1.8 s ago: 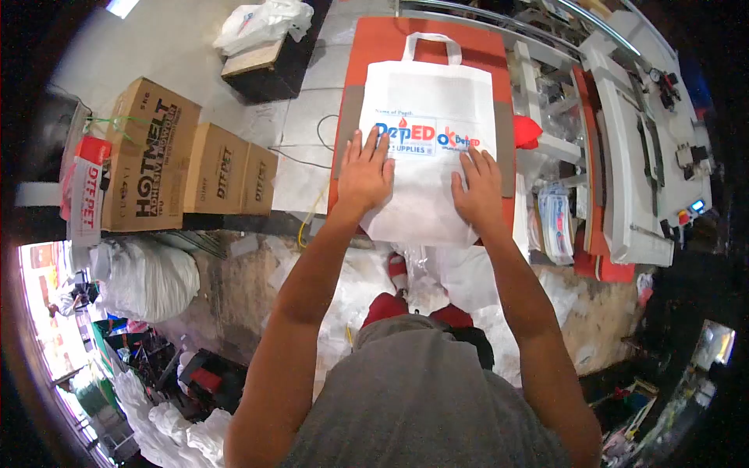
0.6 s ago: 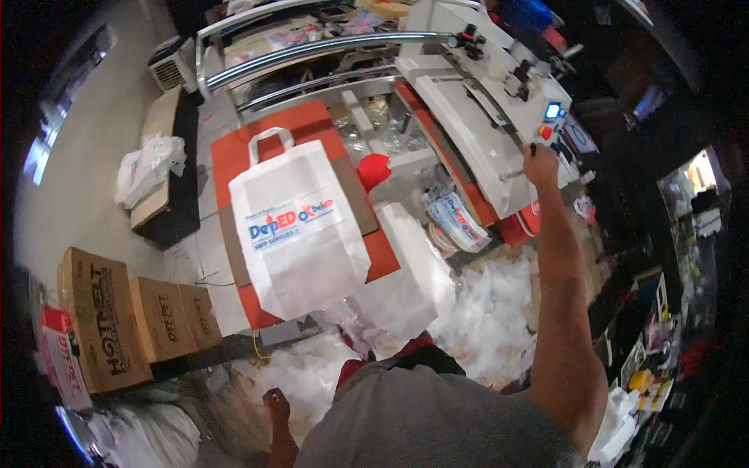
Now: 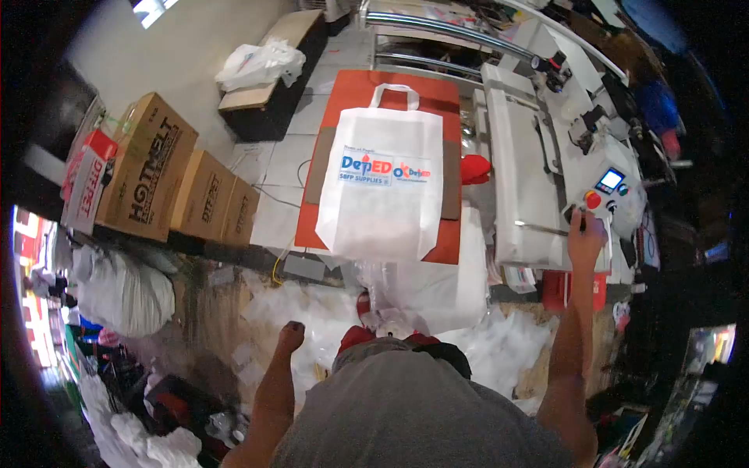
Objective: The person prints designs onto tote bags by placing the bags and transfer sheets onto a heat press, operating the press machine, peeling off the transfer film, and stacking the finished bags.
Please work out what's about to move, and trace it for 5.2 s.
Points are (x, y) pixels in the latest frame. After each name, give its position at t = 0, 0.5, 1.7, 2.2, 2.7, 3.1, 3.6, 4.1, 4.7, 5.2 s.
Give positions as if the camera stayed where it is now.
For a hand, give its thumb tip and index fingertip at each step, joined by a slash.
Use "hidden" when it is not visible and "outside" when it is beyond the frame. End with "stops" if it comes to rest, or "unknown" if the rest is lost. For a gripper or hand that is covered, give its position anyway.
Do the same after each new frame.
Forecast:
sliding heat press head: (556, 170) (497, 169) (420, 152) (386, 123) (374, 118) stops
stack of printed white tote bags: hidden (578, 208) (578, 208) (578, 208) (578, 208) (578, 208) (578, 208) (578, 208) (586, 213) (596, 390)
printed transfer film: hidden (581, 200) (581, 200) (581, 200) (583, 202) (576, 204) (517, 226) hidden hidden hidden
left hand: (303, 322)/(300, 322) (361, 361)/(356, 362) (409, 368)/(402, 371) (357, 182)/(354, 172) (606, 224)/(606, 217) (601, 206)/(599, 202) (548, 246)/(546, 240) (567, 232)/(556, 226) (580, 238)/(565, 230) (586, 427)/(572, 431)
right hand: (577, 208)/(582, 216) (507, 211)/(504, 201) (567, 308)/(565, 305) (627, 269)/(624, 268) (609, 221)/(615, 212) (603, 223)/(609, 214) (606, 223)/(609, 214) (616, 246)/(616, 244) (606, 239)/(601, 237) (624, 355)/(618, 354)

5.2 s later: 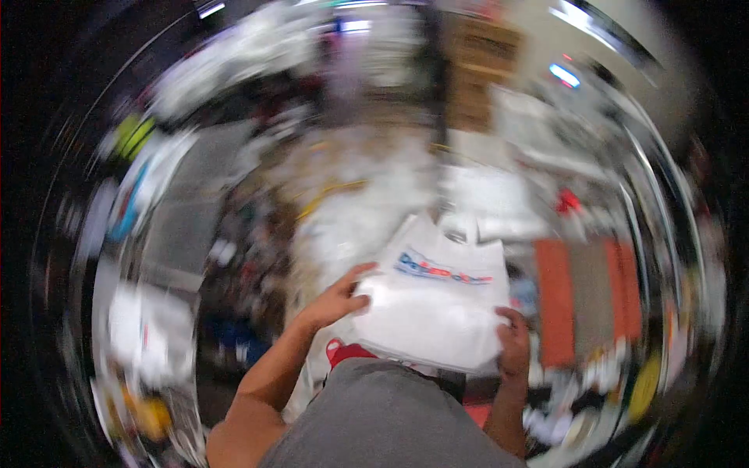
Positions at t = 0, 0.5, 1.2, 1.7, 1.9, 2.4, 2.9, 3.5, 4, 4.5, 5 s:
stack of printed white tote bags: (435, 298) (115, 362) hidden (125, 227) (142, 243) (116, 296) (126, 333) (144, 333) (145, 323) stops
left hand: (368, 300)/(374, 264) (97, 405)/(106, 378) (77, 280)/(51, 287) (126, 239)/(119, 231) (126, 248)/(126, 231) (103, 336)/(102, 328) (112, 360)/(115, 357) (134, 365)/(134, 366) (133, 371)/(138, 370) (96, 336)/(96, 332) (81, 381)/(80, 374)
right hand: (497, 327)/(498, 309) (110, 275)/(114, 279) unknown

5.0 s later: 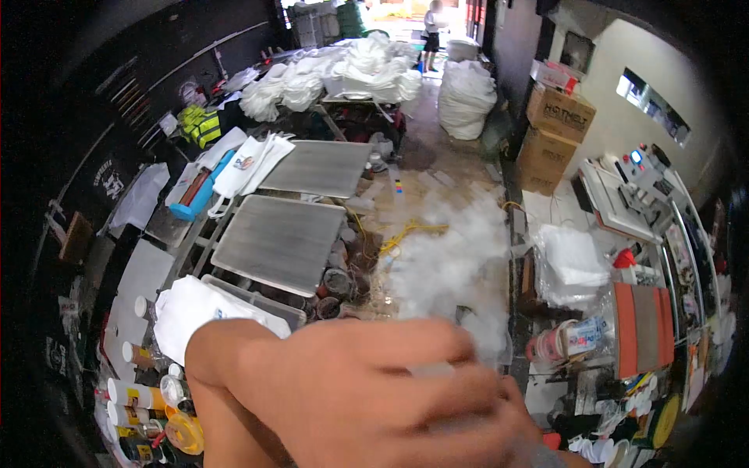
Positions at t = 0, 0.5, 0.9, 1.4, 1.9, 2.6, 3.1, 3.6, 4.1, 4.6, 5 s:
right hand: (494, 379)/(492, 379) (525, 394)/(523, 394) (529, 395)/(528, 396) (522, 354)/(522, 358) (528, 343)/(524, 348) (564, 315)/(558, 322) (556, 317)/(547, 328) (547, 297)/(540, 308) (541, 290)/(535, 299) (531, 294)/(526, 302) (532, 304)/(527, 311)

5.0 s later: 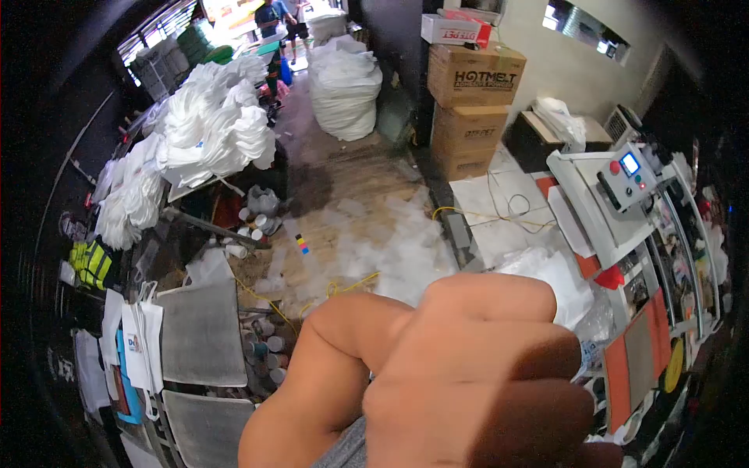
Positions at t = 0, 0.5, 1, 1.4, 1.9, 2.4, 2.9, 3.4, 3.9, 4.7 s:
plain white tote bag: hidden hidden (545, 300) (545, 300) (547, 301) (524, 353) (591, 365) (711, 354) (637, 365) (635, 365)
left hand: (577, 425)/(540, 467) (577, 422)/(557, 421) (378, 344)/(371, 338) (363, 344)/(356, 341) (407, 352)/(397, 346) (494, 340)/(486, 332) (622, 309)/(619, 307) unknown
right hand: (507, 393)/(503, 398) (500, 414)/(496, 417) (483, 443)/(483, 445) (523, 393)/(522, 399) (535, 345)/(533, 348) (535, 393)/(531, 387) (632, 397)/(631, 390) unknown

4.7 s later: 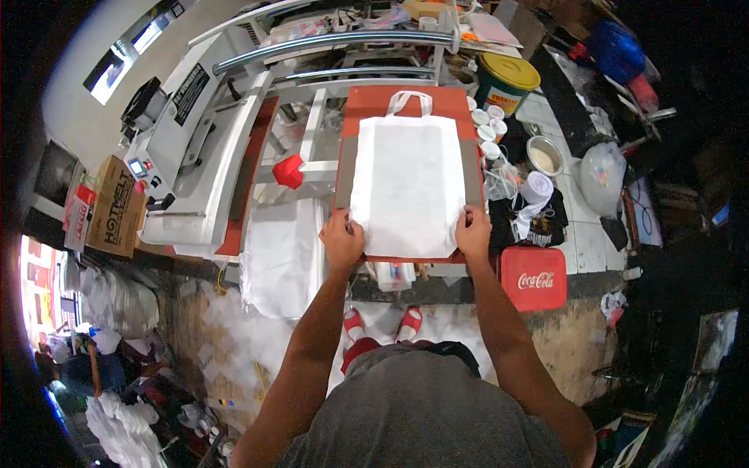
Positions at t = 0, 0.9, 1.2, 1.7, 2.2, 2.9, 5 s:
printed transfer film: hidden hidden hidden hidden hidden (376, 304) (413, 175)
left hand: (353, 221)/(348, 208) (351, 218)/(348, 207) (335, 218)/(332, 208) (318, 347)/(319, 345) (307, 386)/(306, 384) (347, 336)/(344, 321) (379, 191)/(380, 173)
right hand: (463, 213)/(466, 205) (417, 195)/(418, 185) (402, 200)/(399, 190) (409, 286)/(414, 284) (410, 269)/(419, 265) (402, 303)/(404, 299) (528, 173)/(535, 173)

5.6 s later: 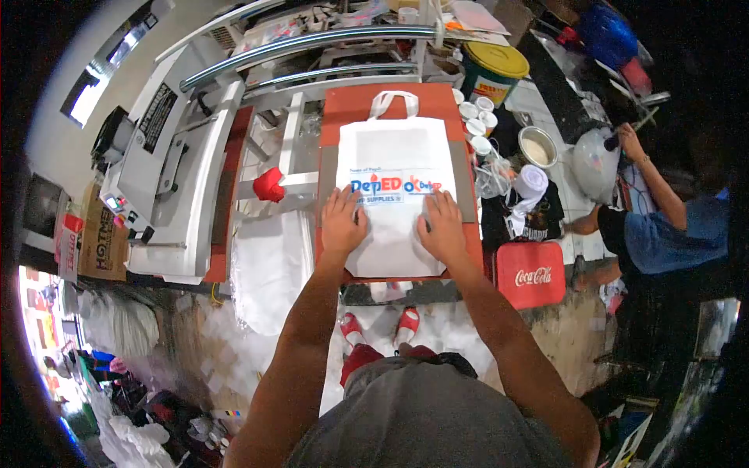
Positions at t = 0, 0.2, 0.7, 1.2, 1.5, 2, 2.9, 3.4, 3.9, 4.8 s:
sliding heat press head: (164, 187) (164, 187) (164, 187) (159, 185) (182, 186) (259, 167) (391, 163) (380, 149) (383, 154) (383, 154)
printed transfer film: hidden hidden hidden hidden hidden (185, 214) (185, 214) (185, 214) (186, 214) (183, 329)
printed transfer film: (396, 187) (393, 187) (377, 197) (377, 197) (377, 197) (377, 197) hidden hidden hidden hidden
left hand: (360, 207)/(357, 190) (360, 207)/(356, 190) (210, 243)/(204, 235) (152, 230)/(149, 230) (168, 245)/(162, 237) (254, 360)/(256, 361) (271, 365)/(272, 367) (207, 325)/(210, 324) (187, 229)/(184, 218) (197, 339)/(195, 340)
right hand: (422, 216)/(431, 194) (422, 216)/(430, 195) (499, 264)/(503, 253) (493, 317)/(499, 314) (336, 278)/(336, 265) (224, 249)/(227, 236) (345, 238)/(373, 223) (327, 247)/(329, 237) (209, 222)/(232, 206) (304, 282)/(314, 289)

